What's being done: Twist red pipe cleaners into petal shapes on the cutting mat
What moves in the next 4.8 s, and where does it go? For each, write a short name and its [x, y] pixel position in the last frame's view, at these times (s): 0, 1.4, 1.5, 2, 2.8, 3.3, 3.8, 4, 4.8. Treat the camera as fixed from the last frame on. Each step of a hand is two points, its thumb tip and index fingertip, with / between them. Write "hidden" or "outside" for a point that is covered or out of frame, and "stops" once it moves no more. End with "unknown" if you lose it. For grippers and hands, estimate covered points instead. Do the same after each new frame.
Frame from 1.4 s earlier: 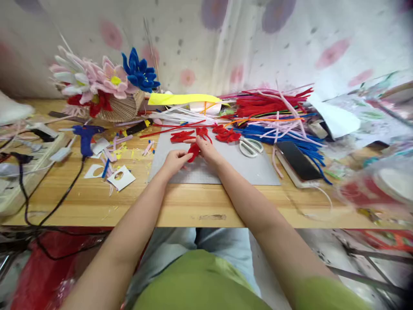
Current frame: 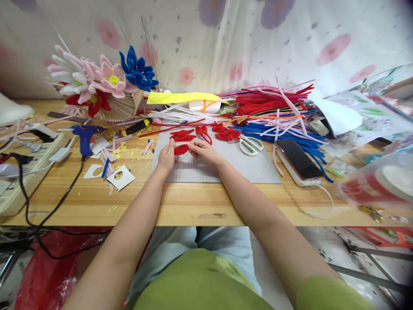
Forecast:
left hand: [174, 137]/[178, 151] [184, 147]/[179, 144] [184, 148]/[180, 144] [184, 147]/[180, 142] [184, 147]/[180, 143] [186, 147]/[183, 143] [181, 148]/[178, 144] [181, 148]/[178, 144] [184, 146]/[183, 143]
right hand: [188, 144]/[192, 151] [184, 151]/[188, 151] [184, 151]/[188, 152] [189, 148]/[189, 149] [188, 147]/[188, 149] stops

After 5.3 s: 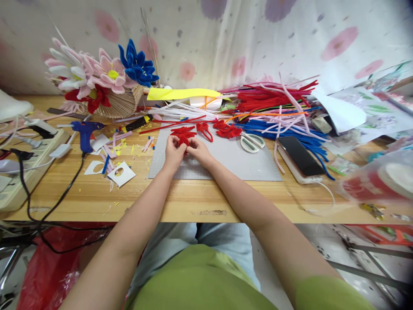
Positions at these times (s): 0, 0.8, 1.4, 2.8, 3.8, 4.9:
red pipe cleaner petal: [183, 140] [180, 141] [180, 141] [177, 146] [176, 146] [180, 148]
left hand: [185, 145]/[178, 141] [184, 145]/[184, 142] [183, 144]/[182, 143] [184, 139]/[179, 145] [187, 144]/[178, 150] [181, 141]/[177, 139]
right hand: [184, 148]/[186, 146] [186, 143]/[188, 146] [187, 144]/[186, 147] [178, 153]/[178, 156] [177, 154]/[181, 160] [181, 159]/[179, 159]

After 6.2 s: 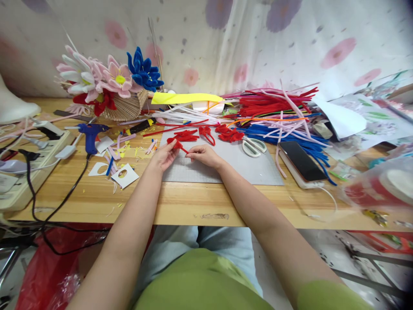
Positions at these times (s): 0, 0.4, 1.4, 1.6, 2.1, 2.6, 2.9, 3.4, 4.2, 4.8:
red pipe cleaner petal: [175, 143] [174, 141] [174, 140] [179, 140] [175, 139] [171, 141] [170, 139] [177, 133] stops
red petal cluster with looped stem: [206, 133] [206, 133] [206, 132] [205, 132] [188, 137] [181, 137] [180, 136] [186, 131] [186, 129] [187, 132]
left hand: [177, 140]/[176, 141] [190, 146]/[183, 143] [185, 145]/[181, 144] [186, 145]/[182, 144] [188, 143]/[185, 142] [183, 142]/[186, 142] [182, 142]/[184, 142] [183, 139]/[185, 140] [189, 142]/[189, 140] [187, 141]/[186, 144]
right hand: [186, 156]/[188, 159] [186, 154]/[188, 156] [212, 138]/[214, 136] [214, 137]/[214, 138] [189, 146]/[192, 150] [183, 154]/[184, 156] [182, 153]/[186, 156] [183, 157]/[184, 159] [191, 146]/[192, 145] [191, 151]/[189, 143]

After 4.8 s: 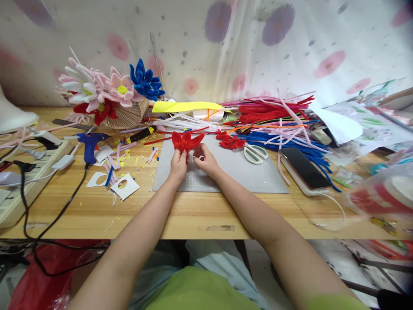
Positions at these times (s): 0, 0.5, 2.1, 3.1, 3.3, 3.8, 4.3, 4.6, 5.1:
red petal cluster with looped stem: [190, 141] [198, 146] [209, 140] stops
long red pipe cleaner: [166, 139] [166, 139] [173, 138] [170, 132] [179, 127] [179, 129] [183, 132] stops
right hand: [193, 159]/[191, 151] [191, 152]/[192, 157] [197, 138]/[192, 136] [195, 128]/[188, 124] [200, 125]/[197, 124] [187, 144]/[188, 146] [187, 146]/[190, 149] [186, 148]/[188, 150] [186, 149]/[188, 152]

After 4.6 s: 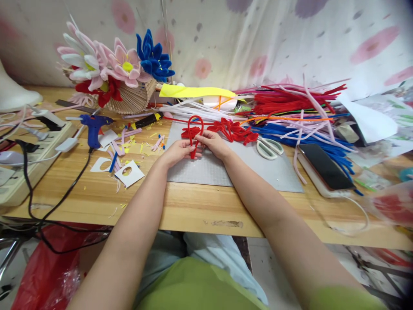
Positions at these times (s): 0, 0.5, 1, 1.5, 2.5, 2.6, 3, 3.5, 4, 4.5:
long red pipe cleaner: [196, 118] [196, 118] [194, 117] [205, 124] [203, 142] [203, 142] [204, 146] [183, 139] [179, 128] [182, 129]
left hand: [199, 148]/[202, 145] [201, 151]/[203, 148] [200, 148]/[201, 138] [204, 153]/[207, 142] [199, 157]/[202, 147] [199, 158]/[201, 147] [199, 160]/[203, 149] [173, 135]/[166, 123] [188, 133]/[184, 132] [189, 142]/[188, 141]
right hand: [195, 136]/[196, 139] [195, 137]/[197, 141] [197, 138]/[194, 136] [199, 145]/[199, 145] [212, 121]/[208, 127] [212, 121]/[209, 128] [210, 123]/[210, 130] [196, 143]/[196, 141] [189, 145]/[192, 144] [189, 146]/[191, 147]

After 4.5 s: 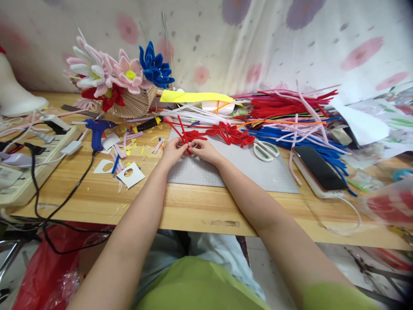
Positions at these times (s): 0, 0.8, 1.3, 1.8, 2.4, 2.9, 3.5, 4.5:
long red pipe cleaner: [181, 133] [174, 132] [167, 135] [179, 135] [188, 133] [184, 132] stops
short red pipe cleaner piece: hidden [193, 142] [188, 143] [191, 143] [191, 143] [188, 143] [188, 142] [187, 134]
left hand: [188, 145]/[187, 143] [183, 143]/[181, 142] [179, 144]/[177, 142] [186, 149]/[185, 145] [189, 152]/[186, 145] [186, 152]/[185, 146] [186, 151]/[185, 145] [189, 138]/[188, 140]
right hand: [188, 148]/[190, 150] [205, 140]/[201, 136] [195, 146]/[195, 142] [190, 143]/[194, 141] [195, 141]/[195, 139] [192, 141]/[193, 139] [193, 141]/[193, 139] [187, 146]/[184, 137]

